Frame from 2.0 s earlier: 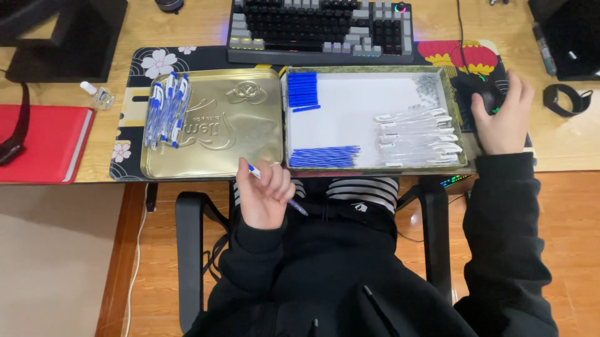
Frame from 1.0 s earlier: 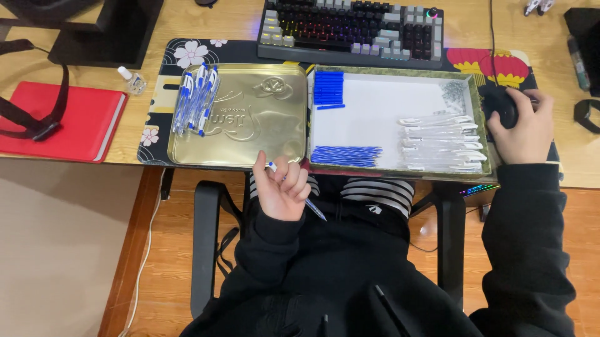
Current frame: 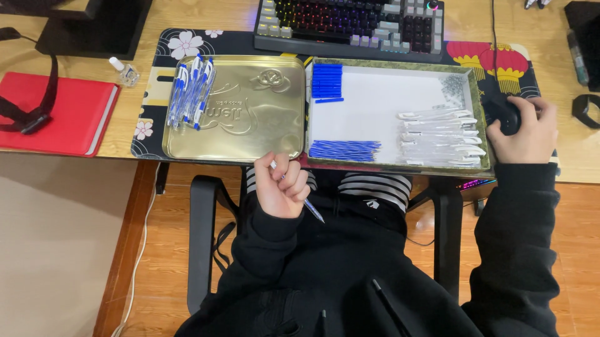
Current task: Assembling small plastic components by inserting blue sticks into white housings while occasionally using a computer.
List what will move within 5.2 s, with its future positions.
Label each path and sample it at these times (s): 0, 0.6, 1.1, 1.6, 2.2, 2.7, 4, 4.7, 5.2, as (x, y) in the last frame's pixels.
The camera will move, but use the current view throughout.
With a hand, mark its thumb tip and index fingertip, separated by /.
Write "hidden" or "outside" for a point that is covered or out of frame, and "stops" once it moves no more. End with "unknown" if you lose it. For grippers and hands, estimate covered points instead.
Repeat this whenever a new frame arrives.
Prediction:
blue and white click pen: (297, 192) (295, 190) (296, 189) (273, 190) (236, 128) (221, 111) (210, 94) (209, 102) (209, 102)
clear pen barrel with white clip: hidden hidden hidden hidden hidden hidden hidden (436, 130) (362, 155)
black wired computer mouse: (504, 116) (504, 116) (509, 113) (508, 115) (512, 113) (512, 116) (530, 130) stops
left hand: (276, 153)/(275, 180) (269, 148)/(275, 178) (270, 149)/(277, 178) (252, 153)/(255, 179) (241, 126)/(240, 102) (232, 110)/(227, 113) (235, 99)/(212, 90) (289, 137)/(293, 116) (336, 181)/(338, 158)
right hand: (499, 123)/(509, 100) (499, 123)/(511, 101) (503, 121)/(521, 94) (505, 113)/(509, 121) (506, 120)/(522, 97) (503, 122)/(524, 98) (423, 144)/(420, 135) (416, 137)/(408, 124) (392, 149)/(382, 126)

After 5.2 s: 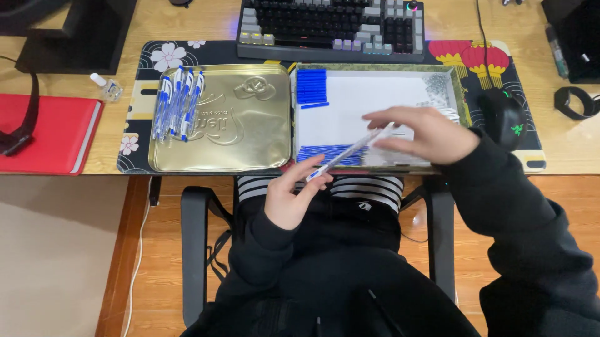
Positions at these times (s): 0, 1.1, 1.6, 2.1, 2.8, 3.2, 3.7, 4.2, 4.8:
clear pen barrel with white clip: (350, 152) (325, 192) (324, 195) (320, 186) (317, 189) (317, 189) (317, 187) (317, 186) (312, 182)
thin blue ink refill: hidden hidden hidden hidden hidden hidden hidden (329, 139) (364, 121)
left hand: (325, 179)/(325, 156) (313, 184)/(313, 178) (318, 186)/(311, 185) (331, 178)/(341, 170) (332, 186)/(336, 177) (334, 182)/(339, 175) (332, 182)/(338, 174) (331, 181)/(338, 173) (328, 177)/(333, 170)
right hand: (378, 144)/(367, 122) (427, 84)/(430, 95) (428, 74)/(420, 65) (368, 148)/(360, 134) (339, 182)/(329, 173) (337, 156)/(330, 149) (332, 154)/(332, 152) (333, 140)/(329, 140) (361, 128)/(374, 91)

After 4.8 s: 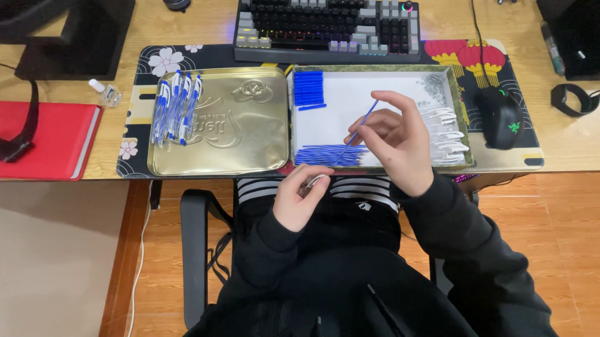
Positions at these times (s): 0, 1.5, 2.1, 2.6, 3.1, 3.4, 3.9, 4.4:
clear pen barrel with white clip: (311, 183) (295, 177) (303, 179) (297, 176) (300, 175) (301, 176) stops
thin blue ink refill: (363, 122) (333, 151) hidden hidden hidden hidden hidden hidden
short blue plunger stick: (312, 107) (312, 107) (312, 106) (319, 130) (322, 163) (320, 168) stops
left hand: (328, 177)/(333, 170) (315, 170)/(312, 160) (323, 173)/(316, 168) (316, 169)/(309, 163) (316, 171)/(311, 163) (319, 171)/(318, 163) stops
right hand: (360, 129)/(372, 92) (337, 153)/(336, 126) (320, 123)/(316, 108) (325, 134)/(324, 129) (331, 163)/(324, 161) (326, 167)/(318, 165) (332, 166)/(325, 165) (333, 166)/(327, 163)

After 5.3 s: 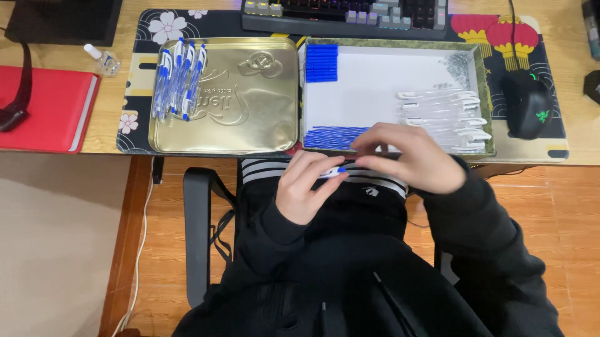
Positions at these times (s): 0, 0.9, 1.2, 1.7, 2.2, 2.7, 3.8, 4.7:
clear pen barrel with white clip: (323, 175) (296, 183) (302, 169) (281, 177) (275, 176) (259, 143) (214, 94) (203, 85)
black wired computer mouse: (527, 104) (527, 90) (519, 89) (521, 99) (517, 100) (515, 101) (513, 93) (520, 82)
left hand: (344, 172)/(344, 159) (272, 146)/(291, 140) (286, 146)/(292, 131) (262, 138)/(268, 161) (236, 143)/(258, 173) (244, 132)/(254, 119) (215, 108)/(217, 103) (269, 134)/(265, 120)
right hand: (358, 159)/(352, 150) (514, 82)/(547, 58) (508, 92)/(534, 66) (510, 104)/(532, 79) (509, 102)/(523, 84) (508, 103)/(521, 85) (506, 98)/(524, 73) (512, 83)/(526, 63)

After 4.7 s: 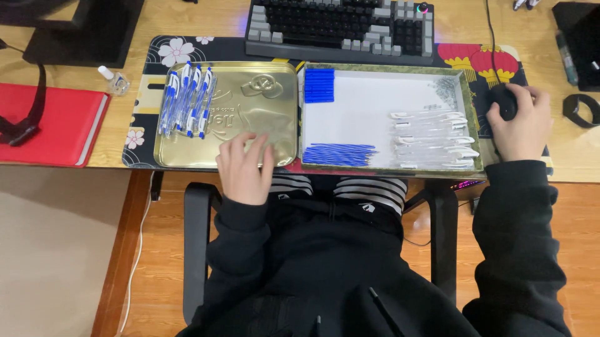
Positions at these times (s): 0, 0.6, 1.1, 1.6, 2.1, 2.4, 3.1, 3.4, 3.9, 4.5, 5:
clear pen barrel with white clip: hidden hidden hidden hidden hidden hidden hidden hidden (456, 148) (376, 191) (366, 193)
black wired computer mouse: (503, 104) (504, 104) (506, 105) (503, 106) (498, 106) (499, 106) (509, 104) (505, 105) (525, 97) (509, 107) (506, 108)
left hand: (270, 149)/(266, 136) (301, 155)/(300, 142) (365, 150)/(360, 133) (409, 142)/(404, 126) (407, 141)/(402, 134) (422, 147)/(411, 141) (418, 155)/(418, 156) (425, 158)/(413, 158) (432, 150)/(431, 148) (361, 203)/(375, 188) (357, 197)/(368, 193)
right hand: (497, 105)/(508, 87) (494, 107)/(510, 83) (497, 107)/(510, 87) (494, 107)/(506, 89) (490, 108)/(499, 90) (491, 107)/(501, 90) (499, 106)/(511, 87) (495, 106)/(508, 86) (510, 104)/(532, 85) (497, 108)/(518, 85) (496, 109)/(509, 91)

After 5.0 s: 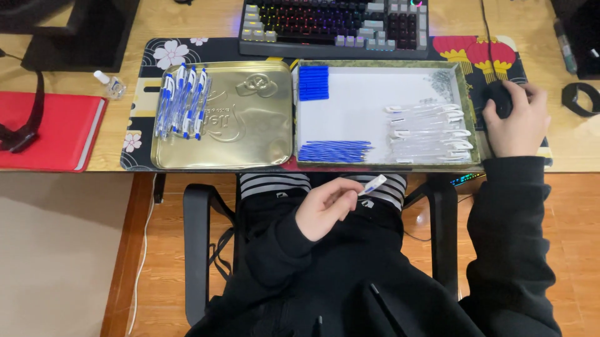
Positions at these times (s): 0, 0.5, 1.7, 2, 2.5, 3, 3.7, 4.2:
clear pen barrel with white clip: (361, 192) (351, 186) (333, 174) (330, 172) (339, 178) (338, 183) (332, 177) (325, 167)
left hand: (352, 196)/(363, 191) (345, 184)/(365, 189) (328, 175)/(344, 183) (326, 174)/(343, 174) (336, 184)/(353, 179) (340, 187)/(346, 168) (332, 180)/(341, 167) (320, 172)/(328, 156)
right hand: (492, 103)/(504, 84) (491, 104)/(513, 79) (414, 83)/(411, 82) (392, 81)/(394, 84) (416, 90)/(420, 91) (369, 165)/(359, 164) (358, 171)/(354, 167) (334, 148)/(336, 139)

